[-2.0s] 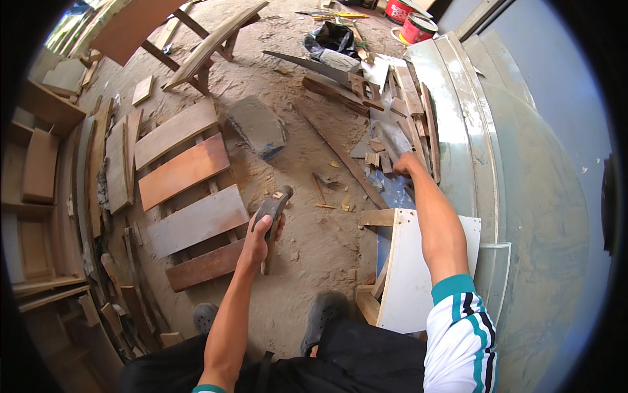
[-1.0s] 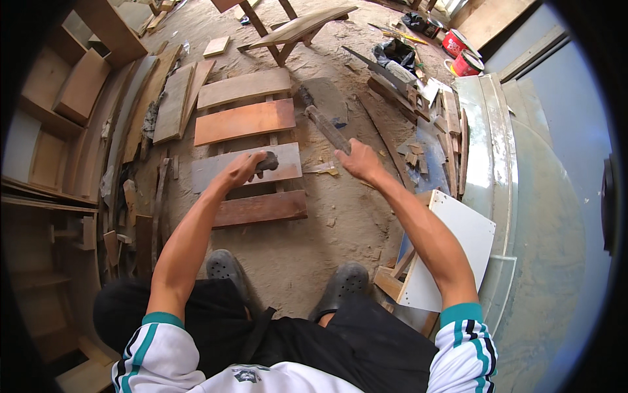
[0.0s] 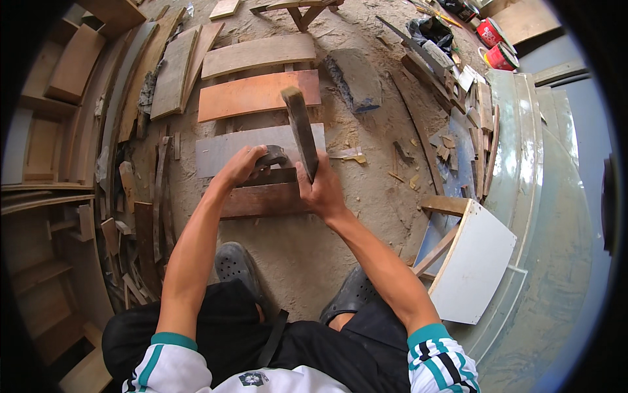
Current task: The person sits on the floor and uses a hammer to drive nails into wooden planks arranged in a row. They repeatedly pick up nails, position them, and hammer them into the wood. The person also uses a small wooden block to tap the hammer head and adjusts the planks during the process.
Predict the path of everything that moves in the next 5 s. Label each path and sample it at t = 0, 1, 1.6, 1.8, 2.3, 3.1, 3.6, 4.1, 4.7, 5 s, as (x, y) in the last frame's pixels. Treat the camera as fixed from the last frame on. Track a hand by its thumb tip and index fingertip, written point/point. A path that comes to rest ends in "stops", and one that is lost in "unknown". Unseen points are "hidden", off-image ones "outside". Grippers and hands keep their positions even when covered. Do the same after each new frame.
claw hammer with wooden handle: (272, 158) (273, 167) (274, 166) (271, 168) (271, 167) (278, 163) (306, 152) (315, 144) (321, 156) (320, 164)
short weathered wooden stick: (302, 136) (306, 149) (311, 146) (298, 149) (303, 151) (301, 153) (387, 121) (402, 120) (385, 162) (373, 166)
left hand: (264, 147)/(266, 169) (263, 169)/(270, 164) (266, 170)/(270, 162) (262, 170)/(268, 164) (262, 169)/(268, 163) (268, 163)/(268, 163) (275, 138)/(316, 156) (263, 115)/(327, 136) (315, 131)/(315, 147) (316, 143)/(320, 158)
right hand: (299, 170)/(309, 159) (297, 180)/(300, 184) (295, 178)/(303, 179) (292, 184)/(299, 181) (300, 183)/(310, 181) (306, 183)/(315, 175) (348, 158)/(348, 150) (353, 152)/(359, 148) (380, 183)/(389, 179) (366, 187)/(380, 182)

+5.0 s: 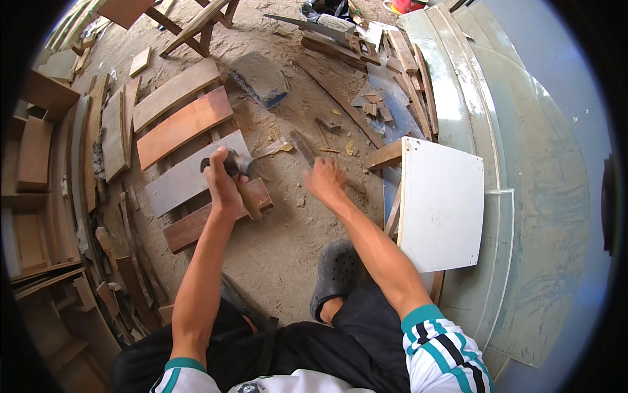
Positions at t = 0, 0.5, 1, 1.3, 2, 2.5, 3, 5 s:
claw hammer with wooden handle: (234, 165) (276, 174) (286, 145) (275, 132) (269, 132) (273, 138) (268, 135) (237, 142)
short weathered wooden stick: (304, 150) (312, 186) stops
left hand: (222, 148)/(234, 160) (265, 159)/(287, 178) (276, 134)/(294, 155) (269, 123)/(280, 134) (274, 124)/(253, 114) (267, 135)/(249, 146) (261, 132)/(254, 138) (218, 137)/(241, 128)
right hand: (303, 172)/(318, 163) (273, 199)/(283, 185) (289, 163)/(285, 134) (279, 152)/(280, 119) (271, 148)/(284, 133) (256, 145)/(270, 122) (265, 161)/(268, 147) (351, 127)/(371, 117)

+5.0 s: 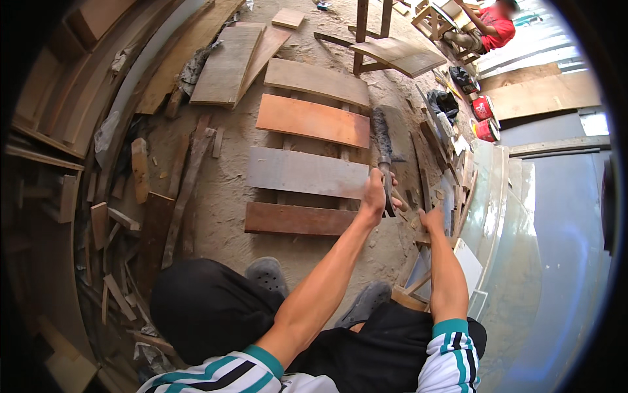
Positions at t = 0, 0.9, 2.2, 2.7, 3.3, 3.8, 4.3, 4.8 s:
claw hammer with wooden handle: (388, 185) (397, 178) (410, 108) (422, 110) stops
left hand: (379, 172)/(392, 176) (393, 161)/(400, 173) (409, 100)/(409, 110) (424, 105)/(418, 116) stops
right hand: (421, 208)/(434, 208) (422, 149)/(426, 144) (385, 92)/(383, 86) (382, 84)/(382, 87) (385, 92)/(382, 92) (384, 88)/(381, 90) (383, 87)/(394, 84) (386, 92)/(396, 89)

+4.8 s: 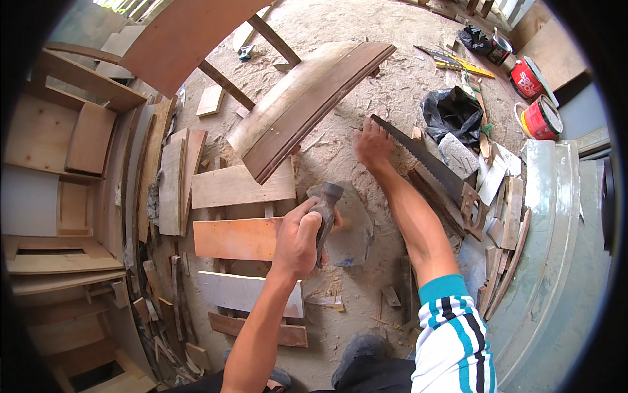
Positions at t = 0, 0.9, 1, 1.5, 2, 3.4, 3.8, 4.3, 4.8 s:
claw hammer with wooden handle: (327, 211) (326, 211) (326, 211) (323, 209) (325, 212) (304, 293) (344, 334) (336, 327) (332, 323)
left hand: (320, 213)/(338, 218) (318, 212)/(336, 219) (319, 213)/(336, 218) (314, 208)/(333, 216) (313, 213)/(333, 218) (284, 273)/(321, 290) (336, 320)/(348, 334) (333, 309)/(348, 325) (326, 305)/(344, 320)
right hand: (358, 131)/(375, 116) (374, 116)/(383, 106) (374, 116)/(382, 106) (370, 121)/(373, 114) (371, 123)/(371, 123) (408, 244)/(414, 238) (390, 321)/(398, 307) (344, 342)/(350, 335) (333, 341)/(340, 336)

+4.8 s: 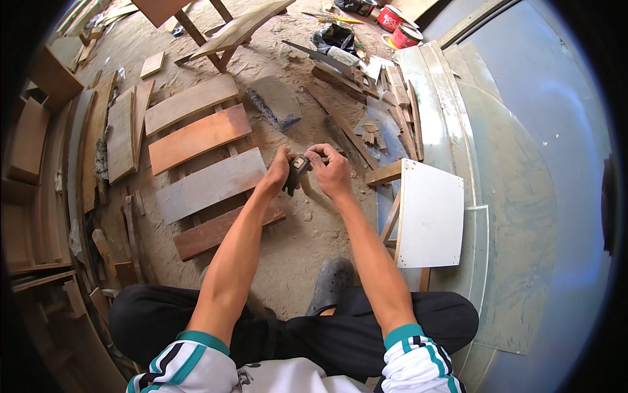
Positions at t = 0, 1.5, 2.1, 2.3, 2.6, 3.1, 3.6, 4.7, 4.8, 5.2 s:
claw hammer with wooden handle: (297, 169) (306, 176) (310, 159) (316, 157) (317, 157) (312, 159) (313, 156) (307, 162) (308, 163) (316, 155)
left hand: (287, 146)/(306, 165) (299, 150)/(306, 166) (306, 146)/(308, 143) (312, 150)/(315, 145) (313, 152)/(316, 144) (318, 152)/(313, 146) (322, 157)/(311, 141) (317, 156)/(315, 148) (315, 157)/(315, 150) (311, 153)/(308, 146)
right hand: (308, 152)/(311, 153) (309, 158)/(310, 155) (322, 149)/(318, 144) (328, 147)/(325, 144) (328, 147)/(327, 145) (326, 150)/(323, 145) (331, 147)/(329, 147) (321, 151)/(321, 145) (319, 152)/(319, 144) (331, 148)/(338, 139)

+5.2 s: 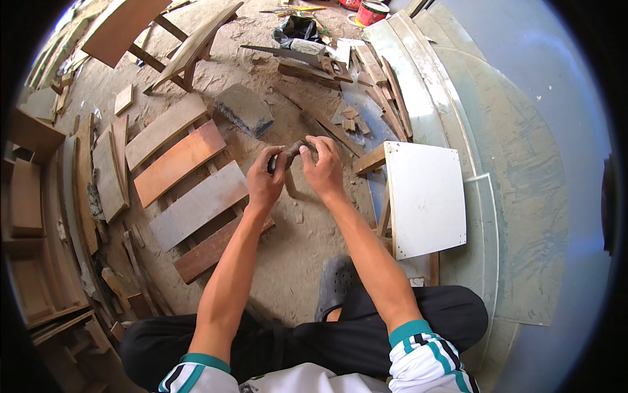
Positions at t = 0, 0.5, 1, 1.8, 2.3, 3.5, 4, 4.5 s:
claw hammer with wooden handle: (289, 157) (281, 165) (231, 143) (140, 317) (185, 277) (196, 306) (159, 308) (169, 308)
left hand: (283, 156)/(280, 150) (284, 156)/(281, 151) (228, 132)/(224, 132) (128, 321)/(131, 319) (157, 267)/(161, 265) (179, 302)/(182, 299) (152, 310)/(155, 306) (149, 315)/(152, 311)
right hand: (302, 146)/(309, 135) (292, 145)/(294, 158) (237, 120)/(244, 136) (136, 318)/(144, 314) (162, 262)/(166, 273) (197, 323)/(179, 294) (182, 328)/(155, 300) (203, 308)/(204, 303)

